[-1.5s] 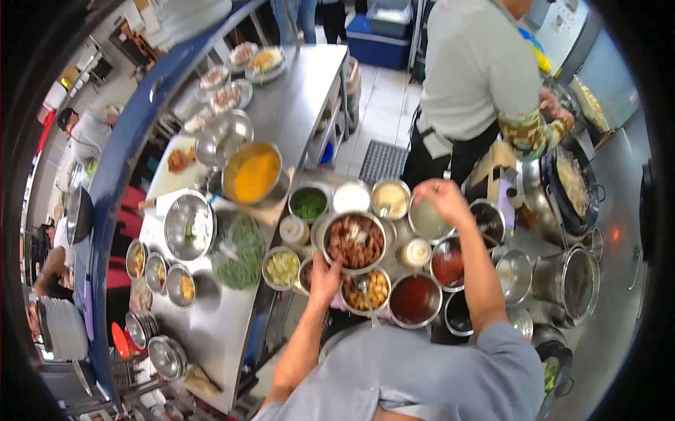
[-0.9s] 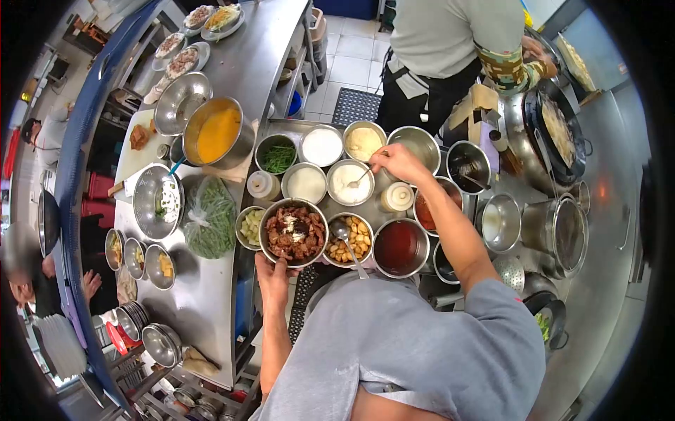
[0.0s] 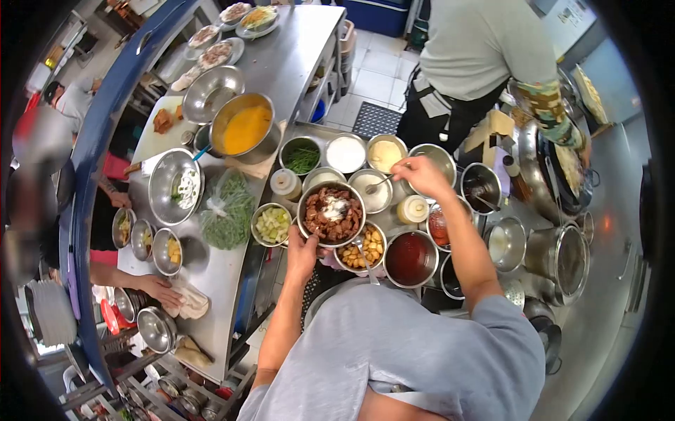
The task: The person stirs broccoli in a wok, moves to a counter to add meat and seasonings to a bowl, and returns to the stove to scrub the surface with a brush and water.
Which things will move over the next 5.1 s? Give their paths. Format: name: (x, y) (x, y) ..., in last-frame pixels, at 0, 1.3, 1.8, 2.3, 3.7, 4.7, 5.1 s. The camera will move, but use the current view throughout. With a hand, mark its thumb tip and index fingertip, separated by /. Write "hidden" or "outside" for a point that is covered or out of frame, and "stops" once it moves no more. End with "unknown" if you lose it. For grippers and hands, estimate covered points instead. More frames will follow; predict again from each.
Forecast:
steel bowl of meat: (331, 214) (286, 251) (286, 249) (287, 243) (223, 267) (230, 255) (232, 257)
small metal seasoning spoon: (379, 184) (330, 189) (333, 192) (331, 191) hidden hidden hidden
squeeze bottle of dark sauce: (286, 184) (286, 184) (286, 184) (286, 184) (220, 197) (237, 184) (244, 190)
left hand: (316, 233)/(311, 228) (278, 269)/(274, 268) (278, 270)/(273, 266) (276, 263)/(272, 261) (222, 288)/(221, 289) (226, 276)/(224, 277) (229, 279)/(226, 278)
right hand: (397, 169)/(395, 172) (352, 168)/(350, 172) (349, 176)/(348, 178) (344, 178)/(345, 180) (220, 221)/(205, 223) (236, 204)/(218, 207) (244, 207)/(221, 208)

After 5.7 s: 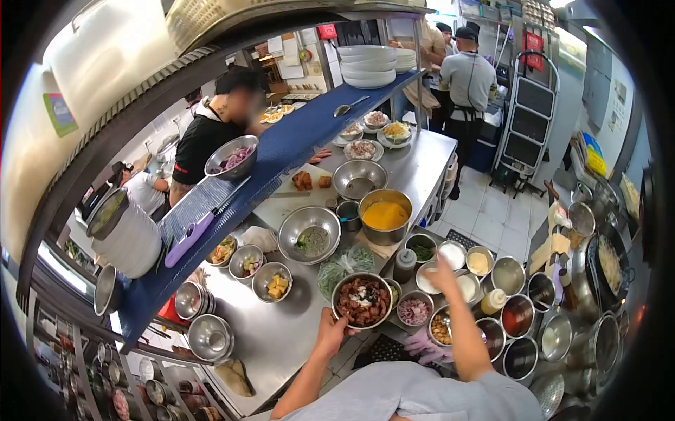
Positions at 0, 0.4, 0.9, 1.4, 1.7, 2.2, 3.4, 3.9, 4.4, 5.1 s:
steel bowl of meat: (362, 300) (384, 305) (405, 290) (412, 287) (417, 286) (423, 285) (392, 288) (333, 341) (343, 338) (351, 316)
squeeze bottle of amber oil: (493, 302) (489, 303) (479, 264) (468, 260) (469, 261) (478, 260) (495, 298) (491, 302) stops
left hand: (347, 315)/(342, 312) (366, 318)/(361, 315) (390, 303)/(385, 298) (396, 299)/(391, 295) (402, 299)/(396, 295) (406, 297)/(402, 293) (375, 306)/(370, 299) (324, 361)/(318, 356) (331, 355)/(327, 353) (337, 333)/(334, 329)
right hand: (425, 275)/(440, 251) (484, 306)/(504, 287) (484, 283)/(492, 250) (472, 267)/(469, 259) (473, 266)/(466, 254) (480, 265)/(474, 257) (489, 302)/(505, 286) (385, 302)/(381, 293) (388, 296)/(381, 290) (383, 292)/(380, 286)

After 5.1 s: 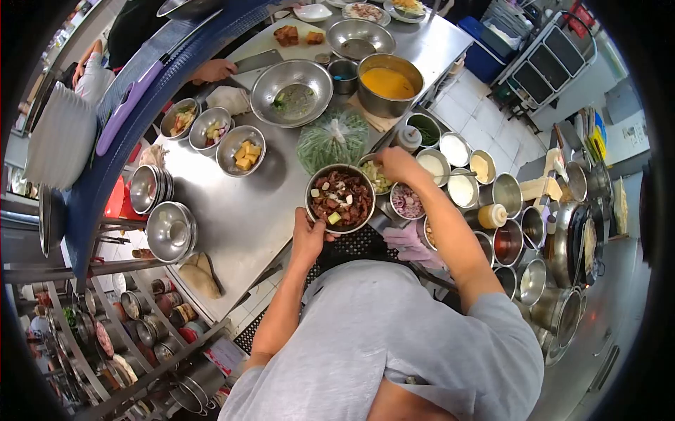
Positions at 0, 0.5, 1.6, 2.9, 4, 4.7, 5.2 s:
steel bowl of meat: (340, 199) (326, 208) (388, 215) (402, 214) (403, 218) stops
large metal serving spoon: hidden hidden (461, 241) (443, 239) (460, 244) (446, 239) (448, 240)
left hand: (321, 219)/(317, 214) (311, 225)/(305, 226) (360, 222)/(360, 214) (376, 221)/(373, 213) (376, 223)/(372, 217) stops
right hand: (380, 172)/(376, 164) (377, 177)/(374, 170) (456, 269)/(463, 256) (446, 258)/(441, 250) (459, 264)/(458, 256) (450, 258)/(445, 251) (450, 259)/(444, 254)

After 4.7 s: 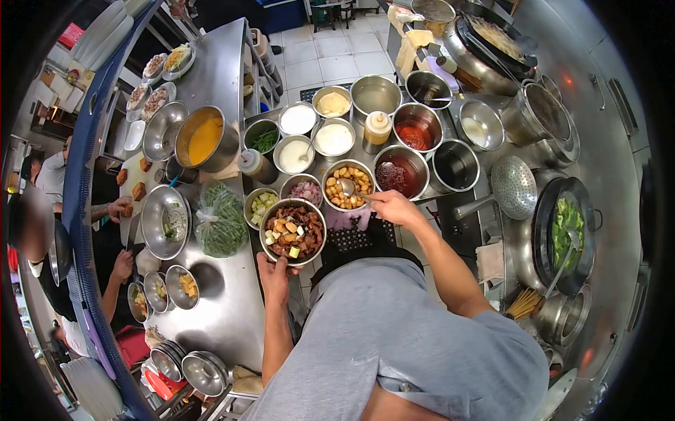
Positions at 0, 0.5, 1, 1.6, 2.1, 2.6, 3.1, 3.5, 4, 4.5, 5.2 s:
steel bowl of meat: (293, 232) (297, 229) (300, 228) (299, 229) (319, 207) (260, 299) (227, 347) hidden hidden hidden hidden
large metal serving spoon: (355, 193) (357, 192) (371, 195) (368, 197) (354, 181) (372, 190) hidden hidden hidden hidden hidden
long steel wok ladle: (562, 266) (562, 266) (562, 266) (562, 266) (562, 266) (562, 266) (562, 266) (562, 266) (560, 264) (575, 278) (573, 336)
left hand: (283, 256)/(277, 253) (286, 254)/(280, 252) (289, 252)/(283, 249) (289, 252)/(283, 250) (308, 231)/(302, 226) (273, 316)/(264, 317) (264, 329)/(267, 326) (361, 315)/(348, 319) (405, 308)/(407, 302) (486, 306)/(484, 301) (560, 274)/(562, 270)
right hand: (372, 204)/(367, 201) (374, 204)/(368, 205) (386, 206)/(380, 203) (388, 211)/(380, 209) (382, 204)/(375, 191) (377, 216)/(374, 201) (356, 220)/(363, 217) (403, 284)/(403, 289) (543, 292)/(549, 289) (566, 312)/(566, 306) (570, 346)/(567, 345)

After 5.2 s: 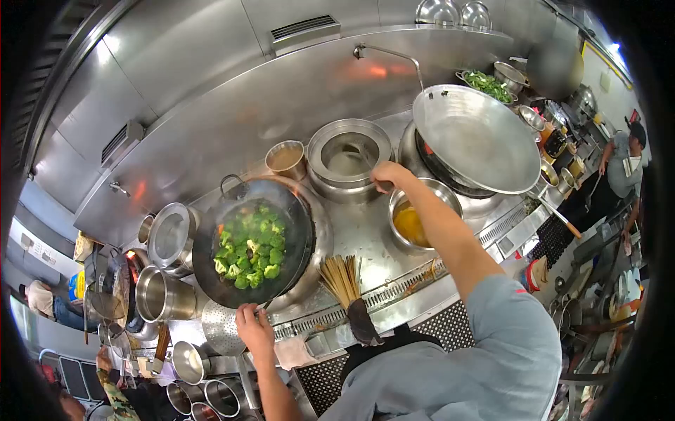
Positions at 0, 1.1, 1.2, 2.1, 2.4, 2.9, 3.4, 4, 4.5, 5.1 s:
long steel wok ladle: (366, 159) (376, 164) (373, 166) (399, 197) (344, 240) (278, 279) (251, 310) (276, 303) (256, 311) (320, 293)
bamboo wok brush: (349, 295) (349, 295) (349, 295) (349, 295) (355, 296) (382, 283) (302, 318) (377, 281) (353, 304) (405, 281)
left hand: (263, 311)/(259, 309) (354, 219)/(355, 218) (355, 230)/(351, 232) (394, 235)/(392, 239) (364, 261)/(357, 261) (292, 320)/(287, 314) (265, 366)/(261, 358) (288, 358)/(282, 349) (280, 365)/(277, 357) (348, 332)/(345, 326)
right hand: (374, 177)/(375, 183) (388, 169)/(388, 172) (383, 163)/(381, 167) (413, 249)/(417, 214) (372, 319)/(374, 293) (398, 311)/(392, 290) (326, 320)/(314, 321) (399, 289)/(391, 280) (382, 311)/(367, 306) (448, 285)/(437, 277)

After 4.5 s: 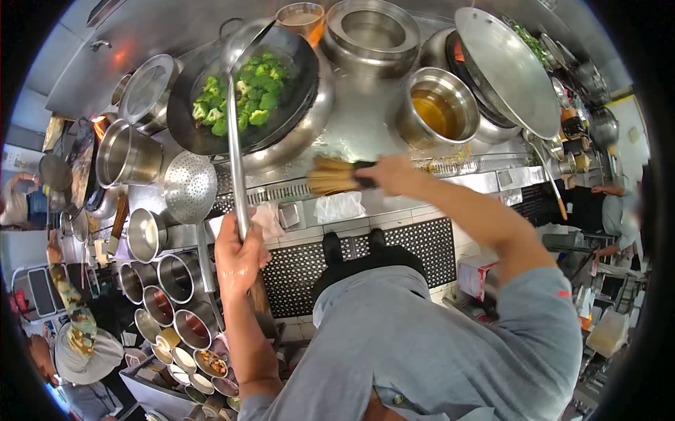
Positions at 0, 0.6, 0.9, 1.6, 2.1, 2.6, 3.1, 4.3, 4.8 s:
long steel wok ladle: (235, 153) (338, 141) (389, 115) (378, 44) (424, 36) (384, 42) (400, 48) (346, 182) (351, 187)
bamboo wok brush: (343, 176) (421, 166) (510, 160) (514, 187) (509, 173) (520, 184) (514, 166) (380, 165) (435, 166)
left hand: (256, 225)/(254, 214) (350, 193)/(345, 186) (396, 156)/(388, 155) (374, 40)/(381, 43) (410, 38)/(422, 47) (381, 44)/(381, 48) (390, 38)/(399, 44) (353, 224)/(339, 204) (355, 227)/(342, 212)
right hand: (381, 186)/(364, 177) (454, 184)/(443, 172) (524, 183)/(516, 171) (518, 226)/(521, 209) (513, 211)/(515, 196) (522, 225)/(526, 210) (527, 206)/(526, 185) (416, 186)/(406, 174) (465, 188)/(451, 172)

